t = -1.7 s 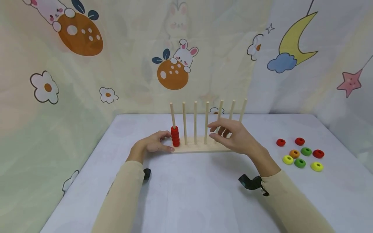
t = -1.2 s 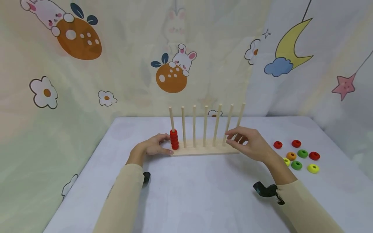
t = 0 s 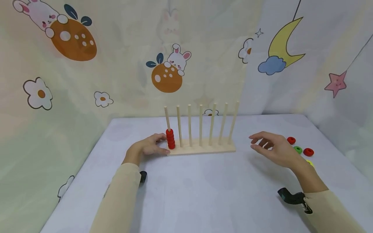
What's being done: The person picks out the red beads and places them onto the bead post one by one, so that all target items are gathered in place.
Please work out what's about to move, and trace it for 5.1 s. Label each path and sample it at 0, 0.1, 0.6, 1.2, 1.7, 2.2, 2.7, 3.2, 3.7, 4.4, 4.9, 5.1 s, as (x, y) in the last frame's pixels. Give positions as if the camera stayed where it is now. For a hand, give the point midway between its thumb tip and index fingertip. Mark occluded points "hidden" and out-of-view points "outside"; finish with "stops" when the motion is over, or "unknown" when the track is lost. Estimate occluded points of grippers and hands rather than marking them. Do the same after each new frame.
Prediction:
red bead: (272, 142) (272, 142) (272, 142) (272, 142) (272, 142) (272, 142) (272, 142) (272, 142) (272, 142) (269, 138) (262, 135) (257, 135)
right hand: (254, 145) (253, 146) (257, 149) (267, 141) (275, 138) (279, 138) (277, 137) (273, 136) (270, 140) (267, 139) (259, 138) (258, 137)

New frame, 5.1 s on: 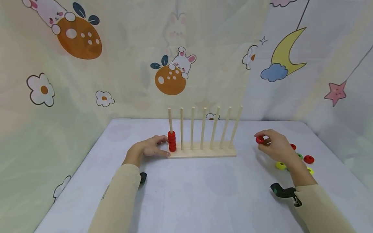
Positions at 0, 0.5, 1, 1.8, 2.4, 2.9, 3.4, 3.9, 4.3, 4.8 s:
red bead: (260, 140) (252, 140) (244, 140) (227, 137) (216, 133) (205, 129) (193, 124) (184, 119) (178, 112) (172, 107)
right hand: (260, 142) (251, 142) (242, 142) (225, 139) (213, 134) (203, 131) (192, 127) (182, 122) (176, 115) (170, 109)

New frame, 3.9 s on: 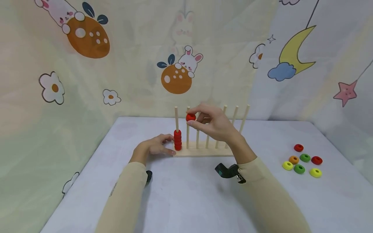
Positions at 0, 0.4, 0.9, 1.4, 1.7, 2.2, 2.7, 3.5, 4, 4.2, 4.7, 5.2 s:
red bead: (191, 118) (184, 111) (178, 106) (177, 128) stops
right hand: (189, 121) (183, 114) (177, 108) (173, 109) (179, 111) (200, 123) (219, 129) (247, 138) (259, 137) (261, 139) (278, 139) (301, 141)

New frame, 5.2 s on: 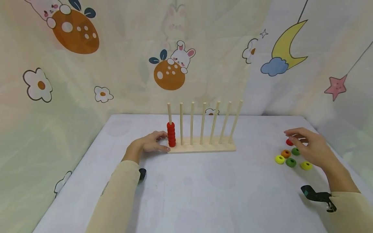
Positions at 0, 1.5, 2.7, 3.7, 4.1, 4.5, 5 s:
red bead: (307, 154) (307, 154) (309, 147) (287, 138) (278, 133) (267, 130) (255, 124)
right hand: (292, 136) (309, 152) (309, 147) (286, 138) (277, 134) (266, 132) (255, 126)

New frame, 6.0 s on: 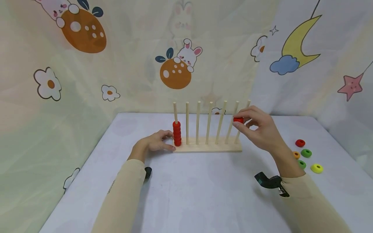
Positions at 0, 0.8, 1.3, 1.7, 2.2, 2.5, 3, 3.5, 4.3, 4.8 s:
red bead: (238, 120) (218, 112) (200, 109) (187, 107) (178, 105) (176, 103) (176, 120) stops
right hand: (237, 124) (216, 115) (199, 113) (186, 111) (177, 108) (174, 105) (172, 103) (181, 108) (209, 127) (231, 131)

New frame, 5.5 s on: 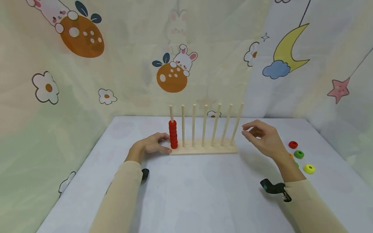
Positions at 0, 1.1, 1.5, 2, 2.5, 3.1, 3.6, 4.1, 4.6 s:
red bead: (293, 144) (293, 144) (293, 144) (293, 144) (293, 144) (290, 140) (283, 134) (273, 133) (264, 132)
right hand: (246, 133) (278, 131) (285, 138) (288, 139) (288, 140) (291, 141) (281, 133) (273, 134) (266, 132)

